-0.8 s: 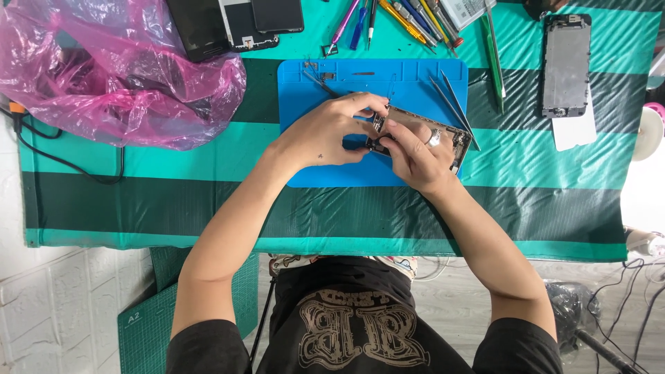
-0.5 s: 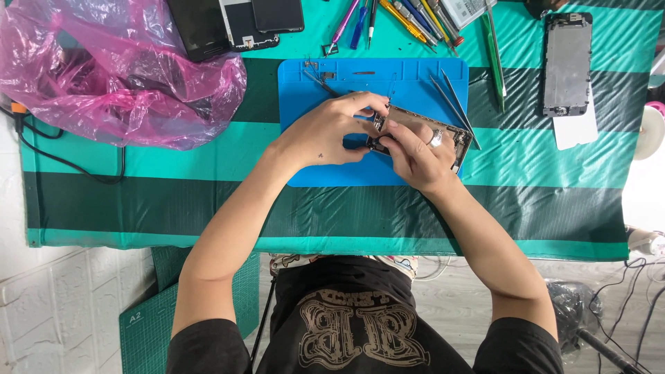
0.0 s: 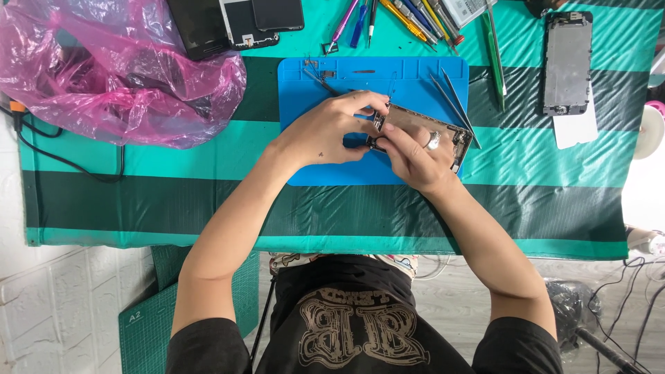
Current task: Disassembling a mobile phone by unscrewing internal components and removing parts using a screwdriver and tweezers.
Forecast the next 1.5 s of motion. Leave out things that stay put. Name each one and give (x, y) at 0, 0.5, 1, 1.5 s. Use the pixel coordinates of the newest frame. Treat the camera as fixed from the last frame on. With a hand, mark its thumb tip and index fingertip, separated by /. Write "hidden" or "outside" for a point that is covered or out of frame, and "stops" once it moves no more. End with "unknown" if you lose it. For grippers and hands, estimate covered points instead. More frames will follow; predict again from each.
right hand: (382, 136)/(384, 124) (363, 139)/(379, 130) (369, 144)/(385, 137) (377, 145)/(399, 137)

